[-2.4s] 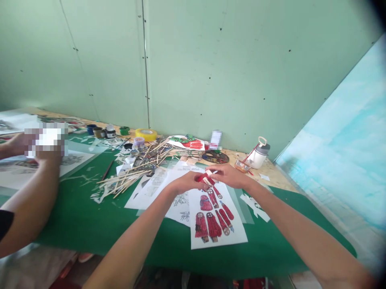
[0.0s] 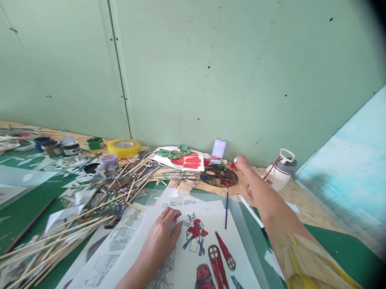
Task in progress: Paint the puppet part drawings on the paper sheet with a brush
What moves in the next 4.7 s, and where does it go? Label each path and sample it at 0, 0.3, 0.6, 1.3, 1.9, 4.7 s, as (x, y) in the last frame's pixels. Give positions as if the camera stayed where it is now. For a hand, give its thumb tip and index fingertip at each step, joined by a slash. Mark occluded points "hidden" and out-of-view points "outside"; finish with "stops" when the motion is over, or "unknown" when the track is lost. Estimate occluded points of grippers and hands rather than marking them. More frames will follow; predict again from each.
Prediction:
thin blue paintbrush: (227, 209) (227, 209) (227, 209) (226, 201) (225, 201) (255, 193)
left hand: (180, 220)/(181, 219) (180, 220)/(182, 218) (179, 222)/(182, 220) (177, 218)/(179, 217) (184, 236)/(179, 227) (184, 212)/(181, 193)
right hand: (233, 162)/(236, 159) (234, 160)/(236, 158) (225, 161)/(227, 157) (235, 213)/(231, 214) (226, 212)/(226, 214) (264, 206)/(253, 194)

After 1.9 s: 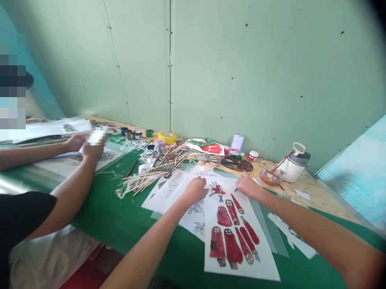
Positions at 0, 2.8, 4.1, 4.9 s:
thin blue paintbrush: (241, 184) (266, 174) (268, 181) (274, 178)
paper sheet with red puppet part drawings: (232, 225) (225, 220) (223, 220) (224, 217)
left hand: (209, 190)/(206, 186) (209, 179)/(207, 168) (203, 179)/(208, 169) (209, 181)/(211, 182)
right hand: (240, 186)/(240, 188) (266, 173)/(260, 168) (268, 170)/(266, 178) (280, 172)/(275, 176)

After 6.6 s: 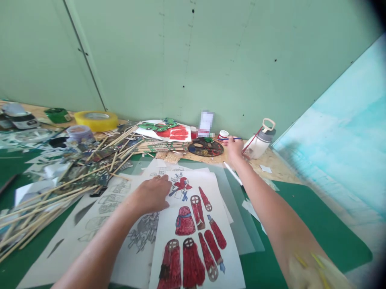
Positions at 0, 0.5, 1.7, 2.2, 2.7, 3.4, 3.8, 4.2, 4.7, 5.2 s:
thin blue paintbrush: (231, 140) (225, 140) (225, 142) (224, 143) (229, 150) (240, 163) (239, 179) (235, 186) (225, 185) (229, 192)
paper sheet with red puppet part drawings: (192, 226) (192, 226) (192, 226) (192, 226) (192, 226) (195, 228) (198, 214) (198, 212) (197, 222) (197, 224)
left hand: (164, 203)/(166, 197) (164, 202)/(165, 197) (165, 203)/(164, 198) (165, 203)/(165, 198) (165, 202)/(165, 198) (167, 204)/(167, 198) (169, 205)/(174, 205) (172, 210)/(174, 210) (172, 215)/(174, 211) (175, 214)/(176, 211)
right hand: (229, 135)/(227, 139) (225, 137)/(221, 140) (222, 139)/(218, 141) (224, 141)/(220, 143) unknown

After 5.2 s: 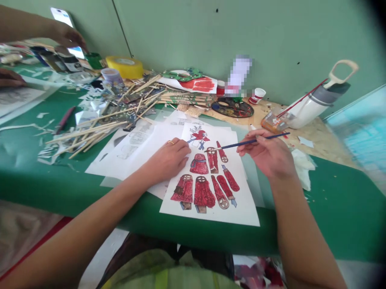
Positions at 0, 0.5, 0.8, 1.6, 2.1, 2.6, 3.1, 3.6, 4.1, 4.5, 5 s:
thin blue paintbrush: (249, 142) (263, 143) (251, 149) (228, 161) (226, 162) stops
left hand: (188, 157)/(189, 156) (185, 154)/(188, 153) (187, 160)/(189, 153) (184, 166)/(187, 162) (180, 169)/(186, 162) stops
right hand: (256, 137)/(250, 138) (270, 131)/(263, 141) (255, 137)/(253, 147) (225, 155)/(221, 162) (221, 158)/(218, 166) (217, 160)/(215, 168) stops

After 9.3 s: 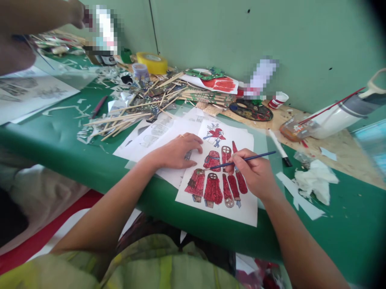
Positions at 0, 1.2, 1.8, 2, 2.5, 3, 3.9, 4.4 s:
thin blue paintbrush: (240, 161) (240, 161) (245, 160) (246, 160) (243, 161) (242, 162) (242, 164) (296, 134)
right hand: (234, 156)/(231, 165) (234, 158)/(230, 164) (238, 156)/(234, 164) (241, 155)/(237, 164) (236, 158)/(231, 164) (234, 160)/(230, 165) (236, 160)/(231, 167) (299, 126)/(288, 131)

